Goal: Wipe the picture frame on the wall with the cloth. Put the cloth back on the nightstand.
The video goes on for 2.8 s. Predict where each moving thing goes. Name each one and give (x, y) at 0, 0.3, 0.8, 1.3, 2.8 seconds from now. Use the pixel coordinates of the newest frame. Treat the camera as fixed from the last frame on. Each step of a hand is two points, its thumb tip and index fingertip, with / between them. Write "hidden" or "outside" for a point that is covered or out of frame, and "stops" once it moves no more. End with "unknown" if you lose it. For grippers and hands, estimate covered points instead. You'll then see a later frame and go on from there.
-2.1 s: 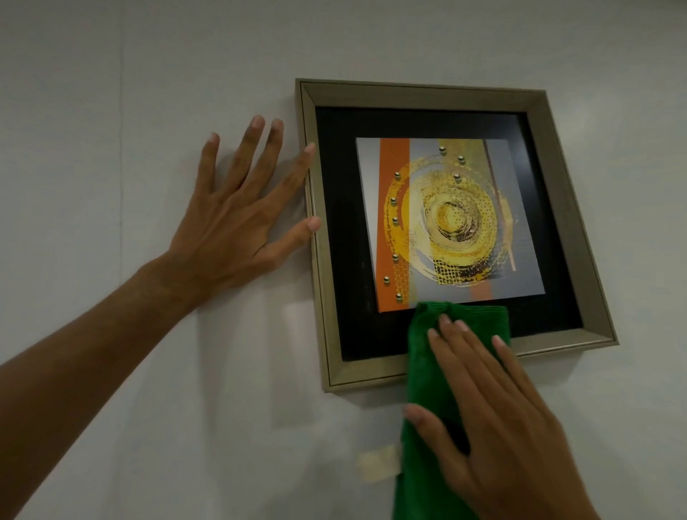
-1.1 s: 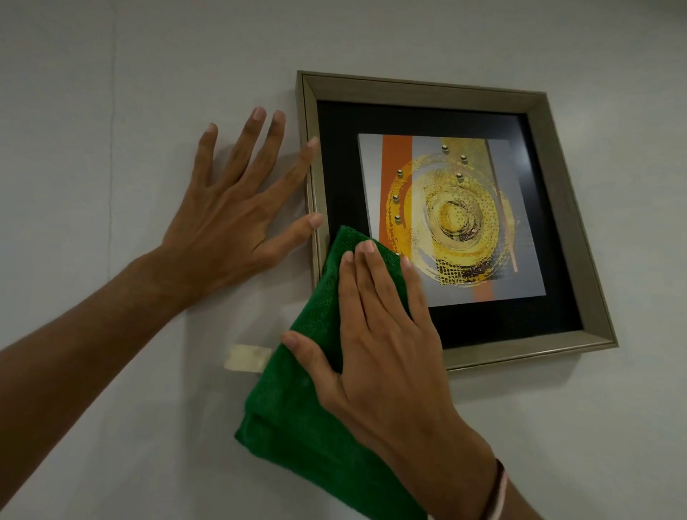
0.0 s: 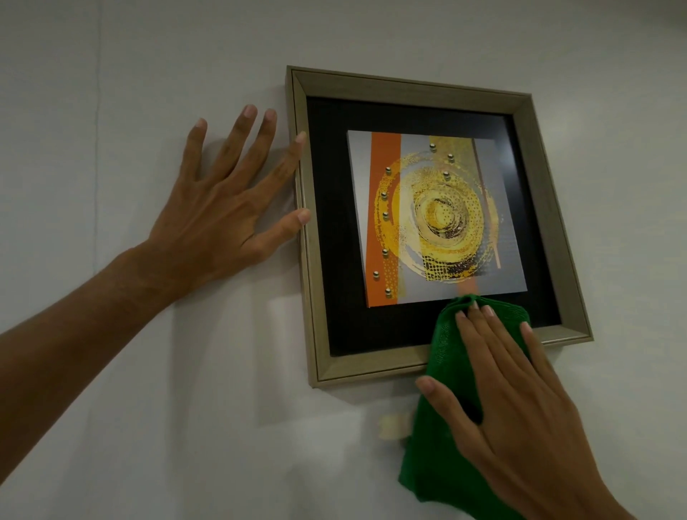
green cloth: (467, 413) (428, 417) (371, 432) (371, 440) hidden
left hand: (301, 214)/(294, 132) (302, 213)/(294, 131) (304, 213)/(294, 132) (301, 234)/(280, 150) unknown
right hand: (419, 382)/(457, 322) (360, 397)/(407, 337) (383, 363)/(353, 328) (375, 350)/(400, 312) unknown

